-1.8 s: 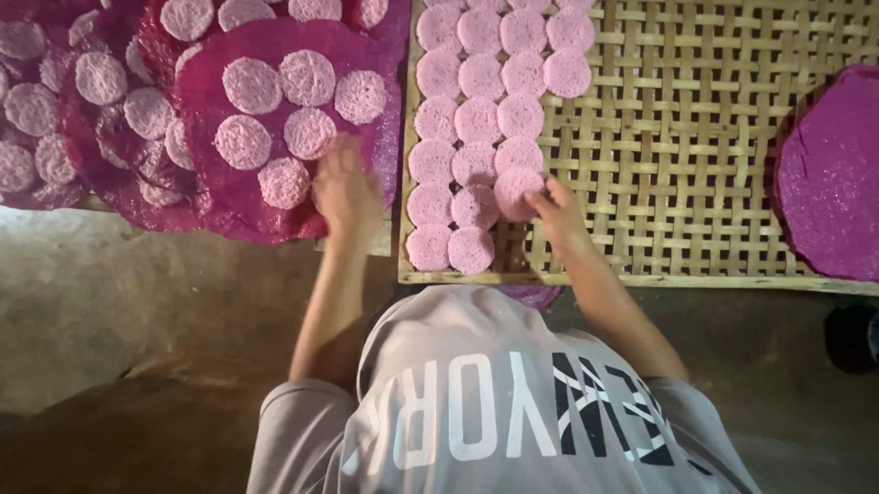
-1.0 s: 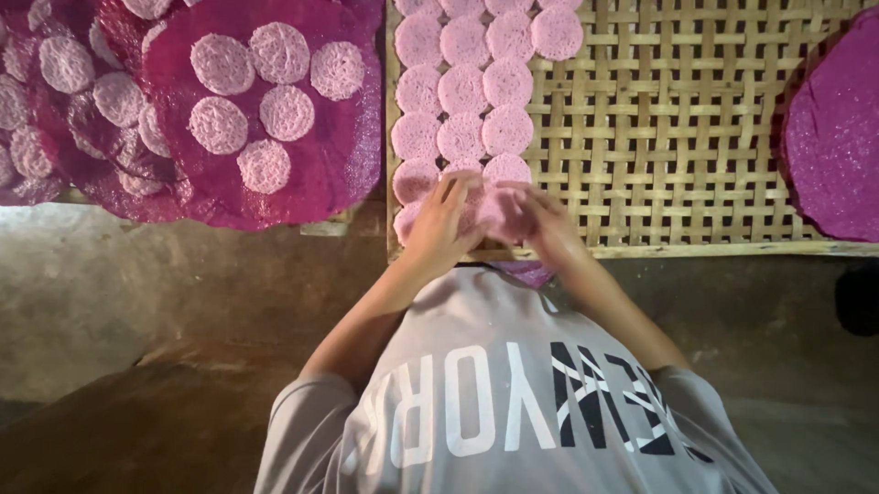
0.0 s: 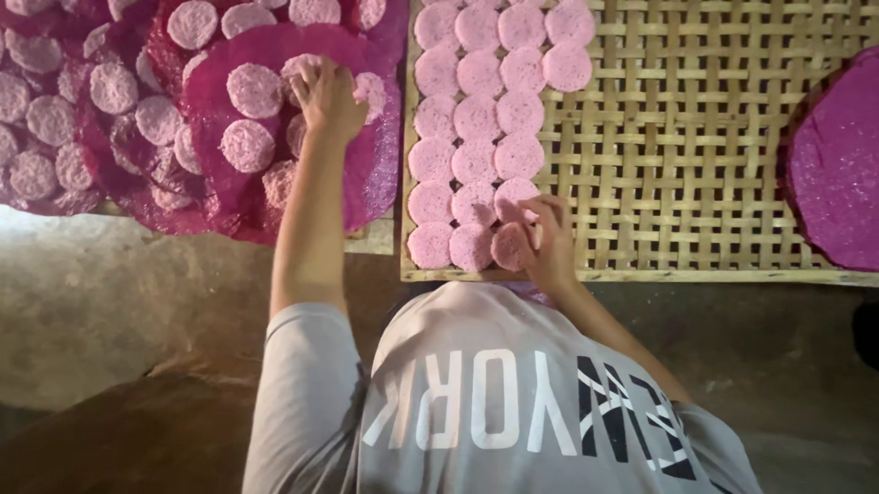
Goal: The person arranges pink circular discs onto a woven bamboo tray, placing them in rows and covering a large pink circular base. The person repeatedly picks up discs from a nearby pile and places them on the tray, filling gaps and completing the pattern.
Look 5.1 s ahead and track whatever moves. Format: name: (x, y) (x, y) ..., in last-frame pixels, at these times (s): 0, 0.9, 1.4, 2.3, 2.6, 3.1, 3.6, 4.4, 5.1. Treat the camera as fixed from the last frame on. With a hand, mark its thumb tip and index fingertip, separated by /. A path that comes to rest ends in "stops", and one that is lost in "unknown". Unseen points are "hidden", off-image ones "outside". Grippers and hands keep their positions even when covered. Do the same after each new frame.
pink disc: (304, 77) (290, 103) (422, 133) (528, 145) (543, 151) stops
pink disc: (365, 97) (531, 110) (543, 101) stops
pink disc: (298, 134) (298, 134) (298, 134) (333, 129) (519, 204) (544, 197) (557, 202) (534, 196) (534, 196)
pink disc: (282, 184) (282, 184) (282, 184) (282, 184) (282, 184) (282, 184) (290, 176) (547, 253) (504, 238)
left hand: (361, 99)/(341, 77) (279, 111)/(256, 85) (414, 139)/(415, 130) (338, 144)/(334, 130) (511, 191)/(504, 171) (516, 189)/(519, 167) (283, 182)/(261, 176) (458, 196)/(449, 171) (317, 122)/(269, 90)
right hand: (517, 226)/(522, 203) (536, 115)/(545, 96) (475, 140)/(459, 137) (516, 159)/(530, 134) (532, 204)/(521, 193) (555, 187)/(562, 172) (549, 197)/(561, 173) (552, 255)/(550, 232) (536, 229)/(543, 206)

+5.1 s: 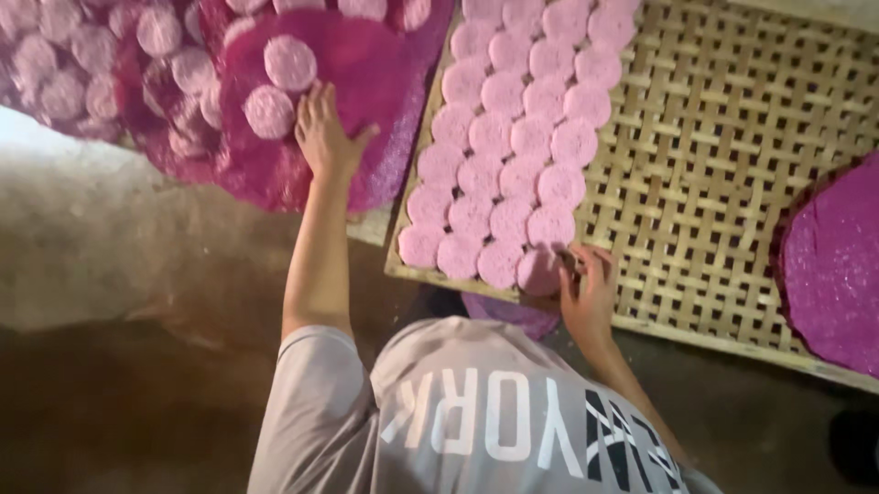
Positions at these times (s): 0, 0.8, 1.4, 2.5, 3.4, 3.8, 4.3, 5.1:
magenta round mesh sheet: (324, 110) (573, 183) (600, 196) stops
pink disc: (290, 63) (600, 120) (622, 161) (630, 8) outside stops
pink disc: (269, 113) (561, 145) (584, 172) (610, 118) (662, 81) (656, 65) (644, 21) (649, 4)
pink disc: (540, 272) hidden hidden (514, 287) stops
left hand: (369, 126)/(330, 89) (562, 194)/(567, 185) (541, 189)/(536, 167) (572, 143)/(560, 119) (596, 163)/(590, 140) (545, 201)/(540, 184) (529, 191)/(522, 180) (512, 195)/(507, 183)
right hand: (564, 267)/(576, 246) (676, 185)/(686, 170) (603, 182)/(601, 175) (623, 19)/(628, 1) (667, 64)/(656, 73) (635, 88)/(637, 76) (643, 23)/(654, 6) (636, 34)/(641, 18)

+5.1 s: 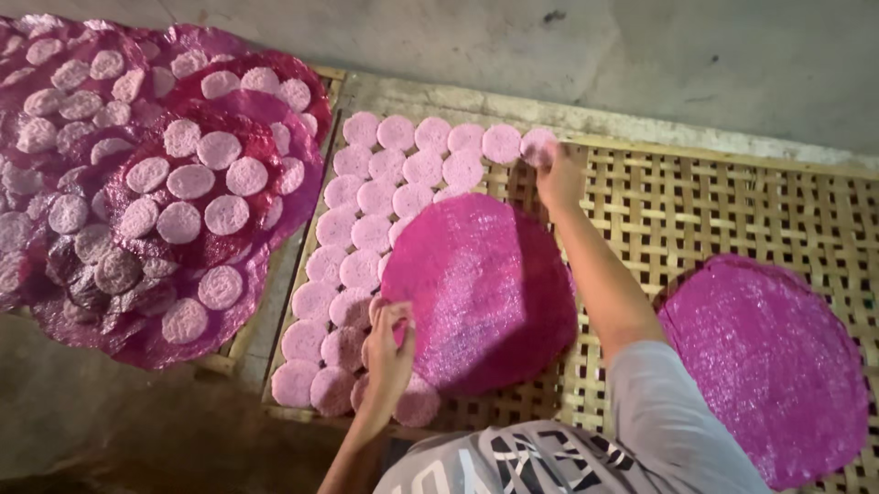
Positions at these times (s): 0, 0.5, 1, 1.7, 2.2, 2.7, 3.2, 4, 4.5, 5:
magenta round mesh sheet: (478, 294) (478, 294) (550, 327) hidden hidden (652, 265) stops
dark red round mesh sheet: (192, 185) (192, 185) (192, 185) (192, 185) (270, 177) (243, 219) (275, 231) (361, 254) (386, 284) (386, 284)
pink disc: (540, 147) (512, 135) stops
pink disc: (181, 137) (181, 137) (181, 137) (181, 137) (211, 125) (208, 153) (255, 170) (374, 211) (365, 225) (365, 225)
pink disc: (218, 150) (218, 150) (218, 150) (218, 150) (261, 136) (268, 181) (310, 196) (416, 236) (415, 229) (415, 229)
pink disc: (246, 176) (246, 176) (246, 176) (246, 176) (290, 158) (263, 220) (305, 233) (367, 286) (406, 264) (427, 286)
pink disc: (227, 215) (227, 215) (227, 215) (227, 215) (304, 204) (261, 262) (295, 274) (339, 298) (422, 333) (422, 333)
pink disc: (179, 222) (179, 222) (179, 222) (179, 222) (264, 213) (215, 255) (248, 268) (296, 288) (367, 330) (367, 330)
pink disc: (137, 218) (137, 218) (137, 218) (137, 218) (221, 212) (176, 235) (209, 249) (308, 238) (327, 314) (327, 314)
pink disc: (147, 174) (147, 174) (147, 174) (147, 174) (224, 168) (199, 188) (231, 204) (344, 200) (340, 263) (340, 263)
pink disc: (190, 181) (190, 181) (190, 181) (190, 181) (257, 170) (220, 210) (256, 224) (334, 248) (372, 284) (372, 284)
left hand: (410, 322)/(406, 309) (394, 335)/(388, 318) (289, 384)/(287, 360) (154, 239)/(151, 226) (227, 196)/(213, 176) (148, 215)/(144, 186) (153, 210)/(145, 194) (259, 247)/(259, 232) (257, 277)/(247, 258) (384, 271)/(380, 248)
right hand: (538, 165)/(543, 152) (594, 247)/(595, 243) (694, 342)/(674, 340) (359, 227)/(366, 211) (347, 167)/(342, 162) (323, 255)/(328, 238) (341, 259)/(369, 255) (403, 250)/(426, 232) (456, 330)/(460, 316) (432, 304)/(426, 294)

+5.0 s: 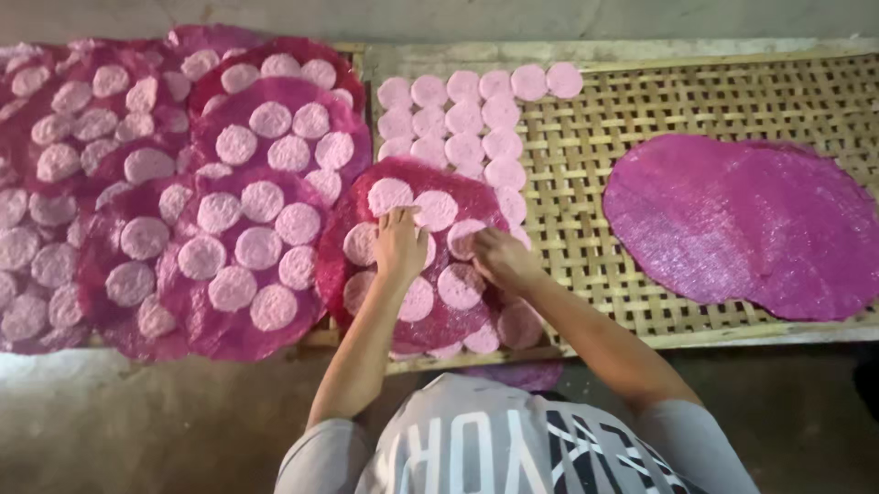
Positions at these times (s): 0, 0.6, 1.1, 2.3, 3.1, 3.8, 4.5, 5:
pink disc: (390, 198) (390, 198) (390, 198) (475, 187) (595, 164) (617, 150) stops
pink disc: (435, 210) (438, 221) (473, 208) (581, 143) (624, 121) stops
pink disc: (467, 239) (568, 134) (554, 123) (638, 92) stops
pink disc: (460, 285) (460, 285) (460, 285) (460, 285) (460, 285) (479, 278) (564, 228) (577, 222)
pink disc: (361, 244) (361, 244) (361, 244) (361, 244) (361, 244) (361, 244) (361, 244) (392, 212)
pink disc: (424, 250) (424, 250) (424, 250) hidden (471, 234) (585, 195) (610, 178) (610, 178)
left hand: (427, 229)/(419, 208) (449, 215)/(444, 205) (489, 201)/(482, 191) (478, 195)/(468, 194) (467, 248)/(459, 237) (483, 275)/(474, 261) (564, 229)/(556, 210) (411, 219)/(389, 212)
right hand: (475, 254)/(469, 245) (564, 131)/(561, 119) (543, 125)/(552, 110) (562, 164)/(563, 159) (575, 181)/(577, 164) (582, 192)/(581, 178) (577, 223)/(570, 206) (598, 215)/(614, 187)

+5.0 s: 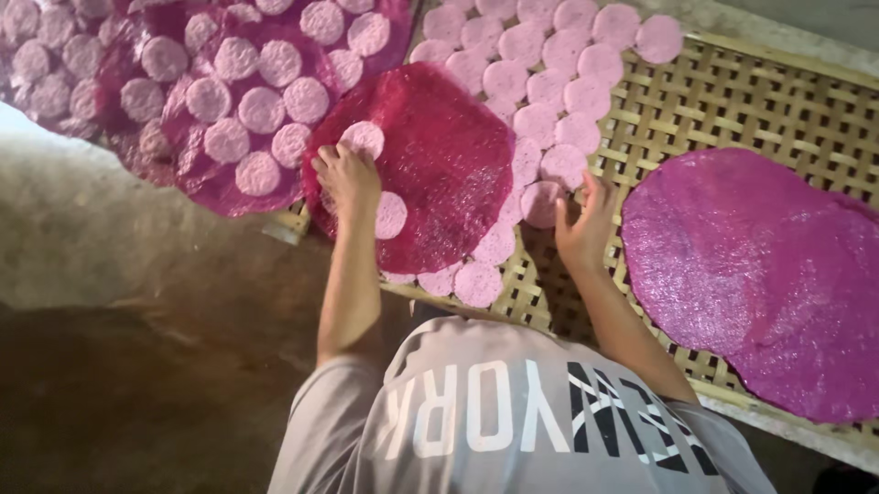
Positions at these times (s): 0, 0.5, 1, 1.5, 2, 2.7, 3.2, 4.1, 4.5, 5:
dark red round mesh sheet: (408, 167) (408, 167) (408, 167) (408, 167) (408, 167) (408, 167) (408, 167) (438, 151) (681, 197) (739, 251)
pink disc: (387, 215) (387, 215) (395, 204) (397, 212) (506, 297) (510, 282) stops
pink disc: (357, 193) (357, 193) (357, 193) (357, 193) (357, 193) (356, 191) (533, 180) (629, 44) stops
pink disc: (363, 140) (376, 136) (537, 233) (524, 239) stops
left hand: (366, 152)/(344, 139) (365, 133)/(353, 127) (398, 199)/(391, 166) (387, 210)/(382, 201) (384, 206)/(364, 180) (335, 192)/(319, 187) (520, 220)/(513, 191) (485, 187)/(486, 170) (571, 232)/(581, 200) (493, 217)/(498, 188)
right hand: (562, 202)/(587, 174) (548, 212)/(557, 193) (545, 233)/(542, 217) (529, 238)/(546, 212) (512, 300)/(506, 278) (540, 257)/(543, 243) (529, 181)/(518, 176) (542, 119)/(543, 116) (740, 220)/(754, 225) (824, 270)/(854, 253)

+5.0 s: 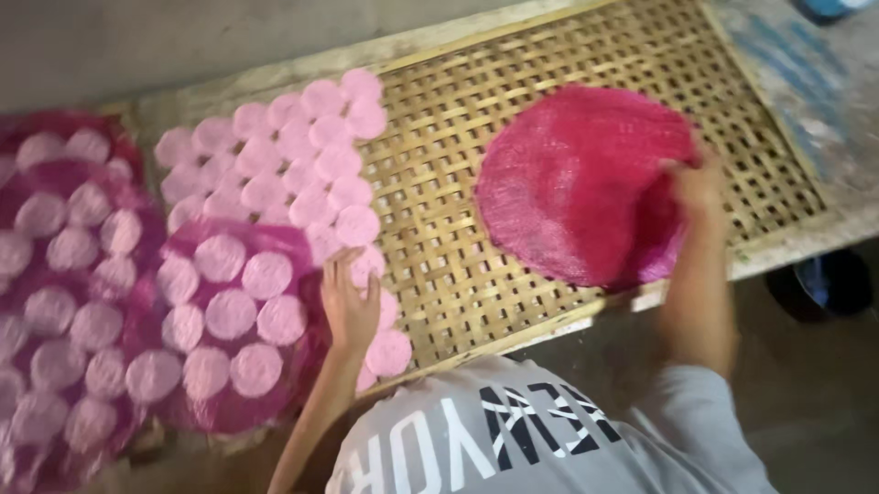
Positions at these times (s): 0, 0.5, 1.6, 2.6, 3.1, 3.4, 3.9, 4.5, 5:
dark red round mesh sheet: (588, 185) (655, 179) stops
pink disc: (220, 258) (253, 222) (405, 128) (375, 124) stops
pink disc: (266, 274) (266, 274) (296, 242) (413, 161) (405, 158) (403, 148) stops
pink disc: (282, 320) (282, 320) (282, 320) (317, 289) (315, 285) (330, 260) (420, 176) stops
pink disc: (231, 314) (231, 314) (231, 314) (231, 314) (231, 314) (231, 314) (248, 254) (280, 254) (403, 226)
pink disc: (255, 369) (255, 369) (255, 369) (255, 369) (255, 369) (255, 369) (255, 369) (255, 369) (268, 319)
left hand: (374, 274)/(362, 249) (249, 223)/(216, 217) (300, 251)/(285, 239) (313, 292)/(306, 275) (324, 285)/(316, 276) (357, 266)/(350, 254) (307, 233)/(287, 218) (311, 266)/(306, 259) (269, 316)/(258, 297)
right hand: (658, 162)/(668, 139) (563, 154)/(570, 132) (422, 133)/(422, 115) (432, 158)/(431, 138) (425, 153)/(424, 134) (408, 178)/(411, 186) (436, 181)/(431, 162) (401, 231)/(397, 231) (437, 224)/(432, 199)

